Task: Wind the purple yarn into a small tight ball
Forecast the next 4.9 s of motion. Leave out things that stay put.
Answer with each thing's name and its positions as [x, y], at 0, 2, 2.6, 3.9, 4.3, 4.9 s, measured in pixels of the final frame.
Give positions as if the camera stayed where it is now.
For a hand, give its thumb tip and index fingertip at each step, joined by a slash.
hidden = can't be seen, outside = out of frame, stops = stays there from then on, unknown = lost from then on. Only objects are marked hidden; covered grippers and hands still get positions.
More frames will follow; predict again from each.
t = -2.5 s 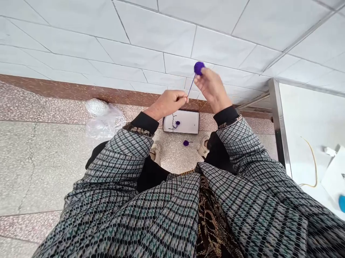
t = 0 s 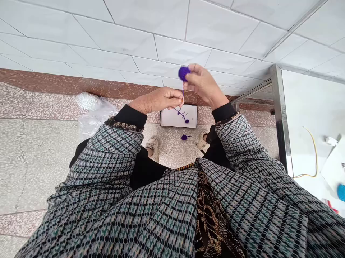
large purple yarn ball: [184, 73] outside [190, 71] hidden hidden hidden
left hand: [179, 103]/[177, 107] [159, 111]/[158, 110] [181, 75]/[187, 76] [163, 46]/[167, 90] [219, 114]/[189, 125] unknown
right hand: [178, 78]/[186, 73] [331, 44]/outside [186, 69]/[190, 69] [282, 137]/[299, 136] outside unknown

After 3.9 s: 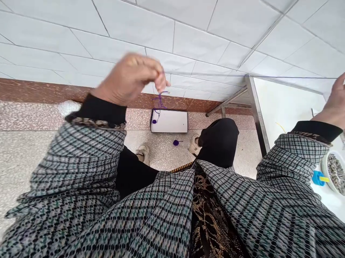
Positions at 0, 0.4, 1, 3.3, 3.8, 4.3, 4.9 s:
large purple yarn ball: hidden hidden hidden [224, 59] [226, 65] [227, 70] [192, 78]
left hand: [153, 56]/[157, 92] [204, 111]/[178, 124] unknown
right hand: [260, 132]/[272, 128] outside unknown

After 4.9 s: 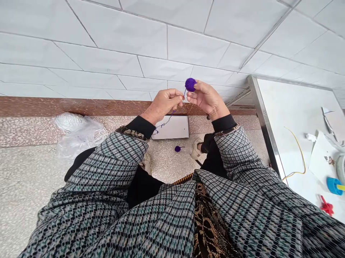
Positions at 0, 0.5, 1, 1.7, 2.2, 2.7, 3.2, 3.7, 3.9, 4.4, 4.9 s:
large purple yarn ball: [190, 85] [193, 86] [199, 81] [205, 77] [208, 78] [183, 104] [186, 107] [183, 112] [201, 79] [195, 113] [213, 102]
left hand: [183, 100]/[181, 99] [182, 94]/[180, 99] [179, 95]/[179, 97] [185, 101]/[184, 106] [188, 106]/[187, 112] [177, 95]/[172, 103] [181, 102]/[178, 109] [181, 104]/[175, 109] [181, 104]/[179, 109] [182, 102]/[176, 106] [174, 107]/[173, 110]
right hand: [186, 82]/[191, 82] [189, 83]/[193, 83] [194, 75]/[195, 78] [202, 74]/[207, 78] [202, 77]/[209, 75] [185, 110]/[183, 102] [186, 110]/[185, 103] [182, 115]/[182, 106] [195, 76]/[196, 86] [197, 119]/[191, 108] [217, 103]/[201, 98]

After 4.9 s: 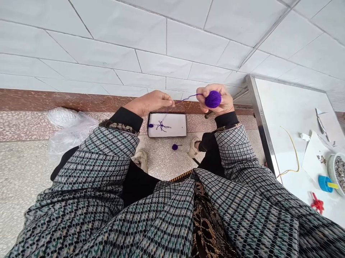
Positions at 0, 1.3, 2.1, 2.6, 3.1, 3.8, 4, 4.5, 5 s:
large purple yarn ball: [213, 100] [180, 107] [205, 75] [270, 67] [256, 68] [235, 67] [248, 61] [235, 62] [179, 79]
left hand: [173, 104]/[172, 107] [175, 98]/[172, 104] [183, 102]/[177, 109] [151, 121]/[138, 124] unknown
right hand: [217, 101]/[201, 95] [177, 111]/[178, 100] [205, 78]/[198, 77] [268, 72]/[277, 71] [258, 69]/[251, 64] [237, 64]/[231, 66] [251, 58]/[241, 65] [239, 55]/[229, 63] [178, 82]/[178, 79]

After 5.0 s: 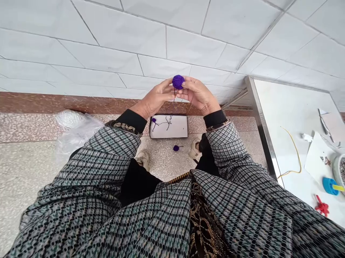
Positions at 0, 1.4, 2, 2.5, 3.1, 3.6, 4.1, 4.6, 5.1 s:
large purple yarn ball: [178, 82] [178, 76] [261, 75] [186, 82] [177, 105] [175, 105] [176, 108] [178, 113] [202, 98]
left hand: [177, 97]/[181, 83] [173, 88]/[173, 88] [152, 120]/[147, 122] [173, 98]/[179, 89] [172, 97]/[173, 101] [171, 101]/[167, 106] [171, 102]/[168, 106] [177, 108]/[170, 111] [161, 90]/[154, 97]
right hand: [177, 84]/[177, 81] [175, 74]/[180, 75] [261, 76]/[266, 78] [180, 80]/[186, 79] [176, 108]/[178, 101] [172, 110]/[174, 99] [174, 112]/[174, 104] [179, 118]/[176, 111] [199, 98]/[192, 90]

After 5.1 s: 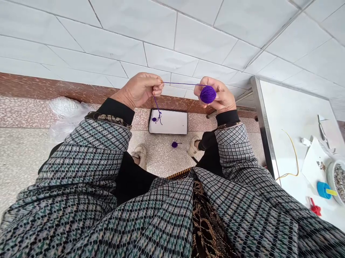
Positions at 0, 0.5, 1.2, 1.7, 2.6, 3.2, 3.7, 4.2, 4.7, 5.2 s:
large purple yarn ball: [208, 95] [197, 90] [256, 54] [278, 65] [224, 65] [178, 85] [181, 78] [182, 74] [179, 75] [178, 99]
left hand: [165, 83]/[157, 89] [172, 91]/[176, 82] [169, 95]/[159, 100] [165, 92]/[153, 96] [145, 89]/[129, 86] [180, 95]/[178, 84] [175, 87]/[174, 87] [172, 83]/[174, 88] [175, 88]/[175, 82] [172, 96]/[171, 101]
right hand: [206, 94]/[197, 85] [192, 90]/[187, 81] [254, 58]/[258, 44] [271, 76]/[268, 86] [227, 52]/[223, 57] [176, 87]/[173, 82] [175, 73]/[182, 76] [178, 63]/[185, 72] [174, 71]/[178, 72] [177, 102]/[176, 95]

